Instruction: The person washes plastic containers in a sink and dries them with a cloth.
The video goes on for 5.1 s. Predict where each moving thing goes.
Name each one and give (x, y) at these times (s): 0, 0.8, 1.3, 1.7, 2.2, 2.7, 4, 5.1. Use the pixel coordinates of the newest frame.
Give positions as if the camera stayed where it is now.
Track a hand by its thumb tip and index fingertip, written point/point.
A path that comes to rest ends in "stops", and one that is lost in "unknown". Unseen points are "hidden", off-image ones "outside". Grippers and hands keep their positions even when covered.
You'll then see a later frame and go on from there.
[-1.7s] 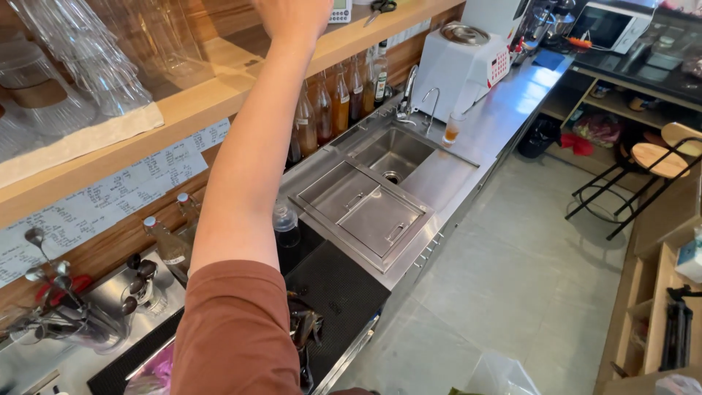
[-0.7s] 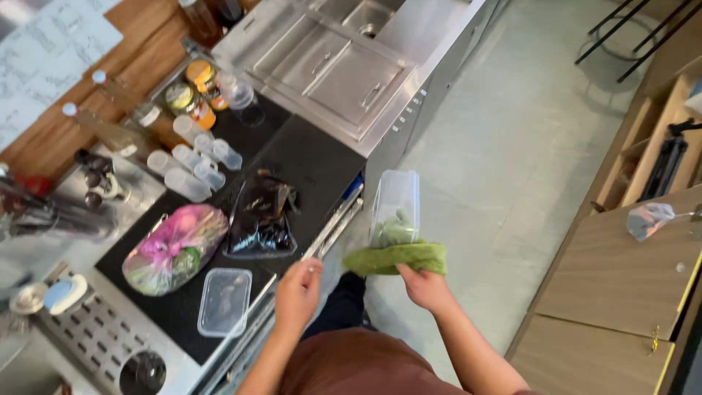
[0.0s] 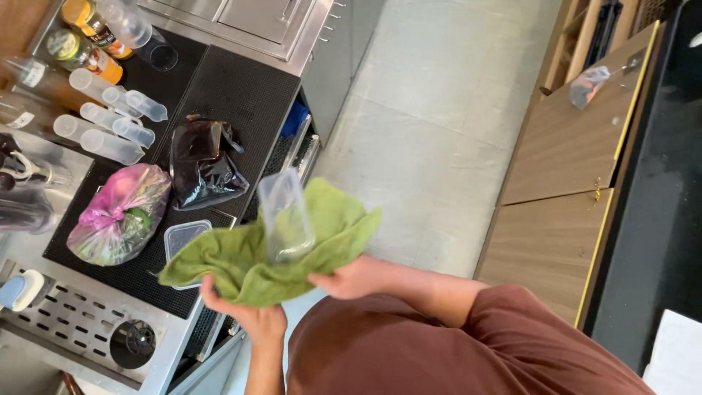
clear plastic container: (285, 216) outside outside outside outside outside outside outside
green cloth: (274, 252) outside outside outside outside outside (30, 380) (116, 383)
left hand: (263, 280)/(209, 277) outside outside outside outside outside outside outside
right hand: (313, 278)/(293, 263) outside outside outside outside outside outside (87, 375)/(85, 354)

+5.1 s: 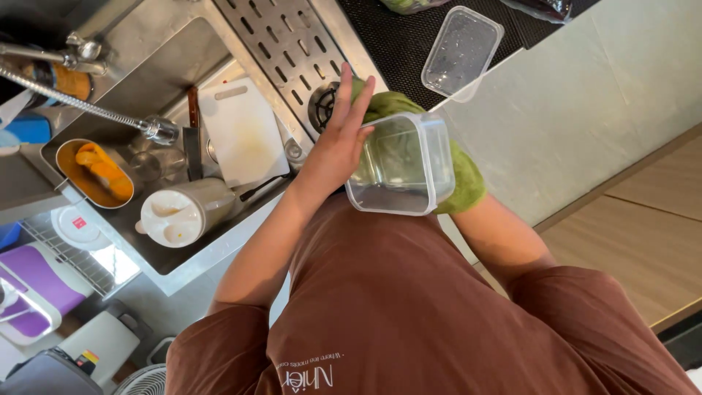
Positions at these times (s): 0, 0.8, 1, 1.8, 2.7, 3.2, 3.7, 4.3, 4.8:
clear plastic container: (399, 163) (445, 79) (466, 92) (378, 96) (363, 90) stops
clear plastic lid: (462, 53) (462, 53) (462, 53) (462, 53) (377, 75) (259, 162) (253, 163) (209, 169) (248, 173)
green cloth: (428, 154) (542, 160) (463, 104) (465, 137) (398, 153) (290, 166) (252, 125) (294, 165) (274, 111)
left hand: (369, 127)/(365, 76) (395, 90)/(391, 68) (415, 112)/(401, 86) (351, 95)/(358, 100) (340, 144)/(341, 131) (241, 196)/(242, 176) (226, 198)/(233, 173) (168, 193)/(174, 176) (205, 193)/(210, 177)
right hand: (401, 125)/(398, 100) (479, 136)/(486, 110) (442, 114)/(459, 78) (512, 89)/(490, 92) (398, 144)/(401, 132) (311, 199)/(295, 167) (262, 154)/(248, 133) (317, 221)/(302, 205) (348, 122)/(324, 104)

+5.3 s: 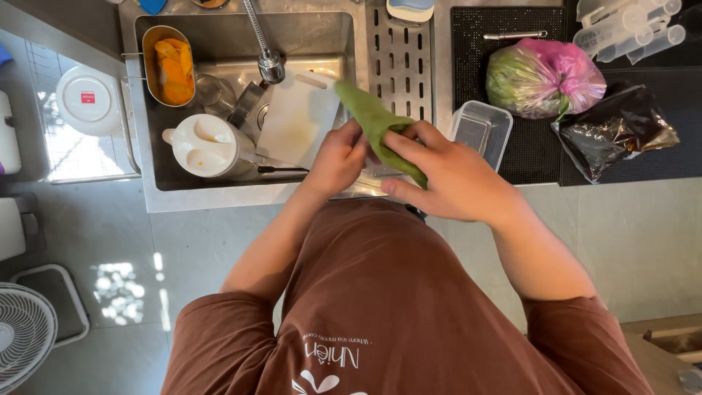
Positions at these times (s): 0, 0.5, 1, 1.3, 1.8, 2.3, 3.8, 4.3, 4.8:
clear plastic lid: (378, 167) (393, 181) (404, 178) (391, 174) (387, 172) (392, 182) hidden hidden hidden
green cloth: (382, 129) (409, 139) (439, 151) (447, 137) (415, 131) (426, 184) (419, 176) (450, 131) (438, 165)
left hand: (371, 131)/(379, 128) (396, 143)/(403, 133) (398, 136)/(399, 129) (379, 132)/(379, 116) (375, 129)/(387, 121) (385, 113)/(397, 170) (412, 148)/(400, 132) (433, 126)/(425, 103) (426, 114)/(419, 111)
right hand: (394, 182)/(394, 134) (414, 170)/(430, 152) (489, 154)/(487, 155) (527, 139)/(530, 126) (438, 161)/(445, 141) (429, 165)/(440, 161) (439, 149)/(458, 148) (469, 127)/(480, 123) (438, 135)/(465, 107)

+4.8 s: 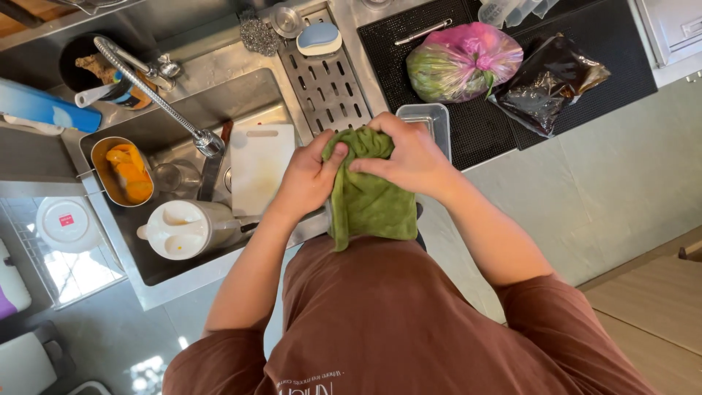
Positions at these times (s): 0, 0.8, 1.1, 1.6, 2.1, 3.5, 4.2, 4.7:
clear plastic lid: hidden (330, 135) (339, 161) (325, 148) (325, 167) (330, 150) (378, 166) (410, 177)
green cloth: (371, 189) (346, 169) (344, 140) (326, 158) (358, 155) (329, 140) (365, 156) (462, 152)
left hand: (344, 147)/(340, 145) (289, 161)/(313, 137) (308, 168)/(322, 140) (277, 173)/(313, 140) (310, 185)/(312, 153) (265, 162)/(295, 124) (340, 178)/(346, 197) (394, 145)/(411, 152)
right hand: (357, 164)/(373, 131) (345, 218)/(338, 193) (333, 146)/(328, 125) (318, 197)/(313, 172) (338, 140)/(345, 111) (310, 176)/(296, 144) (343, 194)/(348, 151) (448, 164)/(448, 146)

